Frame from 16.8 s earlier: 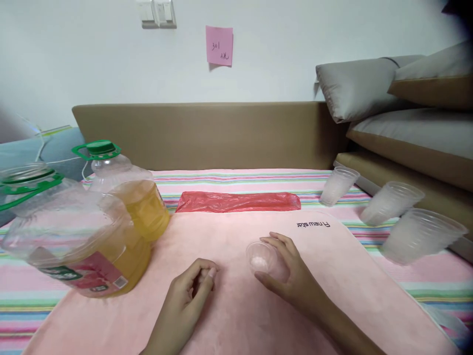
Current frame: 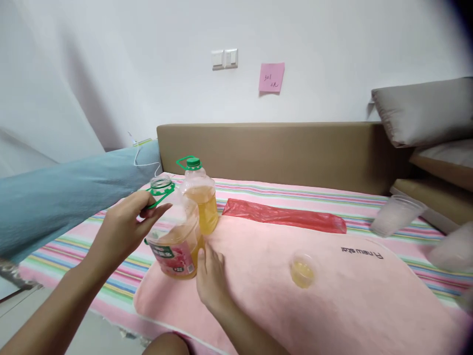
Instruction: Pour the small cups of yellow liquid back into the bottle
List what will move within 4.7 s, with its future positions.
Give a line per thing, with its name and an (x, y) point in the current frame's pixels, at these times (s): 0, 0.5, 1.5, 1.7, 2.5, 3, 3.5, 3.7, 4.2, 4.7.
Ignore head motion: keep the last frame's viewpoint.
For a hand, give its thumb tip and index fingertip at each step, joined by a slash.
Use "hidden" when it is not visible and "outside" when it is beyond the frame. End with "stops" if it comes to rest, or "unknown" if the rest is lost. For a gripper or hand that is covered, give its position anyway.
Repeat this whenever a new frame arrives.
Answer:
small clear plastic cup: (302, 270) (302, 270) (307, 266) (307, 265) (378, 233) (389, 237) (384, 237) (383, 238) (383, 237) (389, 236)
large uncapped bottle with pink label: (174, 232) (190, 227) stops
left hand: (167, 205)/(144, 218) (204, 200)/(192, 193) (254, 244)/(263, 241) (255, 244)/(264, 243) (258, 242)/(264, 240) (264, 246)/(269, 244) (274, 254)/(281, 254) (287, 267)/(293, 267) (312, 319)/(305, 328) (321, 315)/(306, 329)
right hand: (204, 252)/(200, 243) (340, 255)/(326, 254) (310, 272)/(317, 260) (311, 269)/(320, 261) (374, 231)/(403, 229) (385, 234)/(412, 233) (382, 235)/(406, 234) (382, 235)/(405, 229) (380, 232)/(406, 225) outside

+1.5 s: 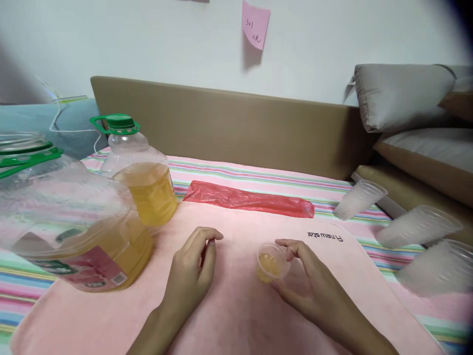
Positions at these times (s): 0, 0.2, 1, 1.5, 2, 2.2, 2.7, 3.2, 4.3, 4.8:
stack of clear plastic cups: (438, 268) (438, 268) (438, 268) (438, 268) (438, 268) (438, 268) (438, 268) (438, 268) (437, 244) (312, 266)
small clear plastic cup: (271, 263) (272, 263) (345, 223) (350, 224) (345, 224) (345, 226) (346, 225) (353, 227) stops
left hand: (209, 244)/(221, 241) (211, 244)/(222, 243) (215, 241)/(223, 238) (222, 246)/(229, 243) (234, 255)/(243, 255) (248, 270)/(256, 270) (272, 324)/(263, 337) (282, 326)/(264, 340) (284, 320)/(276, 325) (331, 306)/(292, 226)
right hand: (274, 274)/(283, 257) (275, 270)/(287, 258) (342, 220)/(367, 217) (347, 221)/(369, 219) (344, 222)/(363, 220) (344, 222)/(362, 215) (344, 220)/(365, 211) outside (410, 256)/outside (303, 290)/(333, 243)

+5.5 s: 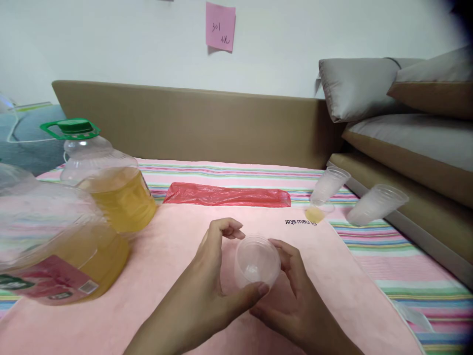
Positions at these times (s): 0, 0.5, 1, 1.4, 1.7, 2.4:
stack of clear plastic cups: (257, 265) (259, 267) (259, 273) (260, 275) (260, 273) (264, 273)
small clear plastic cup: hidden hidden (239, 239) (210, 240) (215, 253) (223, 256)
left hand: (255, 282)/(239, 233) (258, 288)/(240, 236) (235, 262)/(185, 204) (208, 247)/(180, 211) (216, 260)/(195, 227) (222, 267)/(204, 234)
right hand: (250, 307)/(270, 244) (261, 293)/(271, 249) (261, 294)/(269, 249) (262, 295)/(270, 249) (254, 314)/(273, 247) (259, 296)/(276, 244)

